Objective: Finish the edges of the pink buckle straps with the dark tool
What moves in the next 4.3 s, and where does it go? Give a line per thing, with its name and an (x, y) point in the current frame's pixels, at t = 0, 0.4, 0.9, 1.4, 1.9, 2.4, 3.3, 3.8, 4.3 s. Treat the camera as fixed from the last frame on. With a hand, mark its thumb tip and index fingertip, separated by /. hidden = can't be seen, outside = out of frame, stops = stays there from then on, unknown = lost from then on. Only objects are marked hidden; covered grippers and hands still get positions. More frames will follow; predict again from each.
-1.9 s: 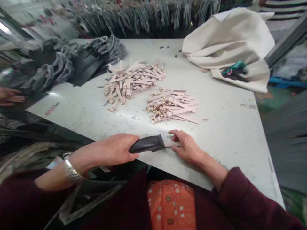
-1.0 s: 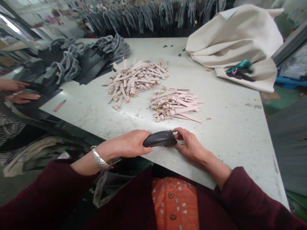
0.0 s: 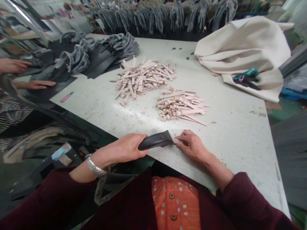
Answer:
black electric trimmer: (156, 141) (150, 136) (148, 147) (150, 147) (148, 148) (150, 148) (158, 146) (159, 143) (154, 141)
pink buckle strap: (177, 141) (176, 143) (173, 148) (175, 148) (176, 146) (177, 145) (180, 145) (179, 143) (182, 145)
left hand: (148, 152)/(146, 150) (144, 148)/(142, 147) (140, 158)/(139, 156) (141, 158)/(140, 155) (139, 159)/(138, 156) (142, 159)/(141, 156) (148, 157)/(147, 155) (149, 153)/(147, 151) (146, 150)/(145, 149)
right hand: (178, 143)/(175, 143) (180, 143)/(175, 142) (175, 148)/(173, 148) (173, 149)/(172, 149) (174, 143)/(174, 145) (179, 144)/(174, 142) (181, 148)/(174, 136) (180, 148)/(173, 135) (184, 148)/(180, 142)

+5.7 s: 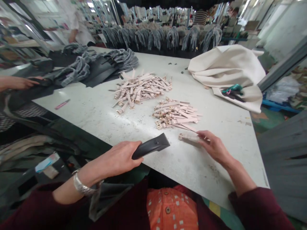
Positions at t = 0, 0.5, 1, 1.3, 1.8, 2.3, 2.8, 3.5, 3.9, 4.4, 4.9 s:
black electric trimmer: (151, 146) (140, 151) (143, 151) (146, 155) (136, 153) (148, 158) (149, 156) (151, 157) (149, 157) (149, 156) (153, 155)
pink buckle strap: (193, 140) (223, 123) stops
pink buckle strap: hidden hidden (175, 144) (173, 149) (169, 152) (172, 155) (172, 156) (176, 156) stops
left hand: (142, 158)/(139, 158) (132, 163)/(129, 162) (134, 164)/(131, 163) (136, 164)/(136, 159) (127, 165)/(125, 162) (137, 166)/(138, 163) (139, 164)/(138, 162) (141, 164)/(140, 162) (139, 164)/(139, 163) (141, 163)/(140, 162) (143, 163)/(141, 162)
right hand: (200, 142)/(198, 134) (187, 125)/(185, 120) (175, 146)/(172, 144) (173, 153)/(169, 150) (167, 154)/(165, 154) (173, 158)/(169, 154) (170, 157)/(170, 159) (170, 148)/(170, 150) (177, 159)/(174, 153) (178, 159)/(174, 153) (180, 159)/(177, 154)

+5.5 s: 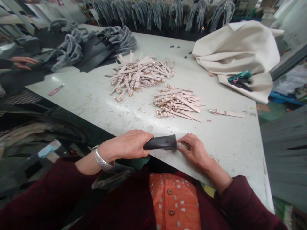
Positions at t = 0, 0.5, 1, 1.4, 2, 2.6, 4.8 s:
black electric trimmer: (160, 143) (155, 142) (163, 142) (163, 142) (161, 145) (150, 141) hidden
left hand: (147, 150)/(146, 148) (145, 148)/(144, 147) (153, 149)/(152, 147) (152, 147)/(151, 144) (150, 151)/(151, 148) (138, 149)/(138, 149) unknown
right hand: (179, 148)/(178, 144) (179, 148)/(177, 143) (183, 148)/(180, 130) (184, 148)/(180, 133) (184, 148)/(179, 135) (180, 147)/(178, 148) (180, 153)/(181, 155)

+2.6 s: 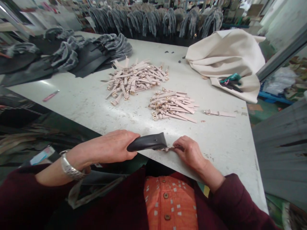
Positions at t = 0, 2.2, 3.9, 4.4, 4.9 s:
black electric trimmer: (147, 142) hidden (152, 149) (142, 148) (139, 150)
pink buckle strap: (175, 149) (175, 152) (178, 151) (210, 124) (220, 126)
right hand: (176, 148)/(175, 149) (176, 154)/(178, 156) (176, 156)/(177, 153) (210, 125)/(208, 126) (183, 117)/(181, 116)

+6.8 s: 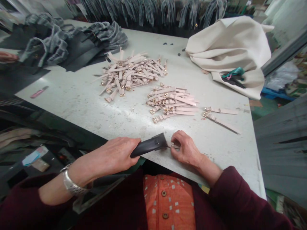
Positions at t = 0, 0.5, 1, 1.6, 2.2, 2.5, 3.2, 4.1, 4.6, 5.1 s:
black electric trimmer: (149, 146) (157, 147) (158, 145) (159, 144) (156, 138) (145, 141) (158, 142) (140, 149) (145, 150) (145, 149)
left hand: (138, 156)/(137, 154) (143, 156)/(144, 152) (144, 154)/(146, 150) (144, 151)/(145, 149) (143, 146)/(144, 145) (132, 150)/(132, 149) (145, 150)/(145, 149) (131, 161)/(130, 157) (131, 161)/(132, 160) (133, 160)/(133, 158)
right hand: (174, 148)/(173, 146) (177, 149)/(172, 146) (178, 147)/(172, 145) (177, 146)/(173, 144) (177, 146)/(173, 145) (178, 146)/(174, 144) (178, 145)/(172, 144) (174, 150)/(170, 153) stops

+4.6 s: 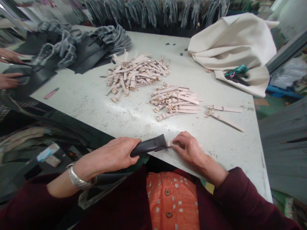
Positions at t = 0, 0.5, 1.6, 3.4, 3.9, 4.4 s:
pink buckle strap: (175, 144) (174, 145) (175, 143) (173, 144) (196, 126) (226, 121)
left hand: (135, 155)/(136, 155) (138, 155)/(138, 154) (136, 155)/(136, 153) (140, 160)/(140, 157) unknown
right hand: (174, 147)/(172, 146) (172, 145)/(174, 147) (176, 146)/(173, 144) (179, 149)/(173, 133) (201, 130)/(197, 118) (196, 114)/(193, 109)

